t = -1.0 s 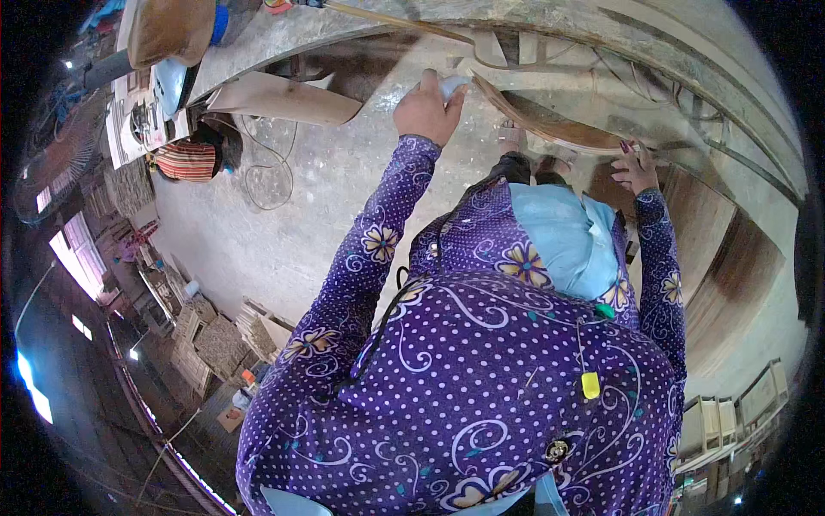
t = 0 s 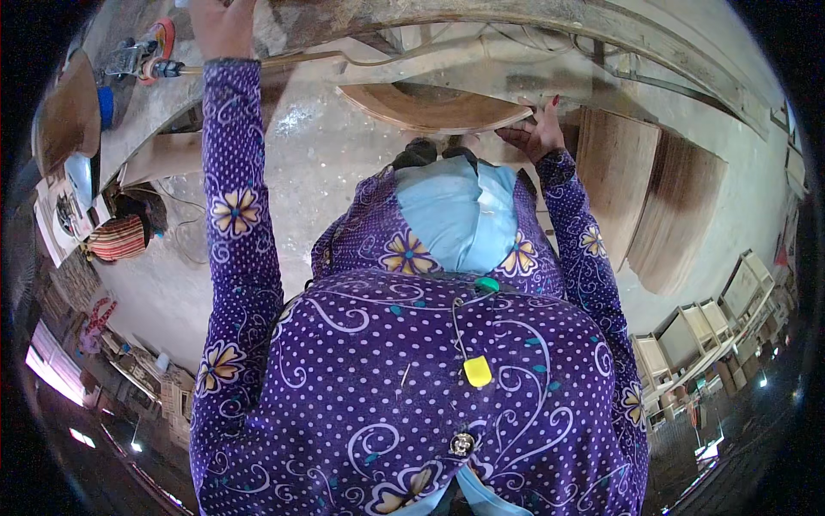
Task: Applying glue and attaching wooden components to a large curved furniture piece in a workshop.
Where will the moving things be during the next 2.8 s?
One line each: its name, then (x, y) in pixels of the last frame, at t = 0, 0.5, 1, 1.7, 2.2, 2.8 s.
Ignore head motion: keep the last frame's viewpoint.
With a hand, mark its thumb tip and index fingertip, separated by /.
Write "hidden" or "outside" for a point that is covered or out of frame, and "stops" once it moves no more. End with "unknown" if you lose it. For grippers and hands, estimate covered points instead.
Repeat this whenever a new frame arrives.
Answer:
curved wooden panel: (436, 108) (434, 107) (437, 102) (438, 102) (481, 87) outside
left hand: outside outside outside outside (365, 174)/(347, 153) (409, 206)/(398, 212)
right hand: (554, 98)/(516, 100) (519, 106)/(519, 97) (516, 96)/(518, 87) (513, 113)/(511, 83) (534, 108)/(536, 95) outside

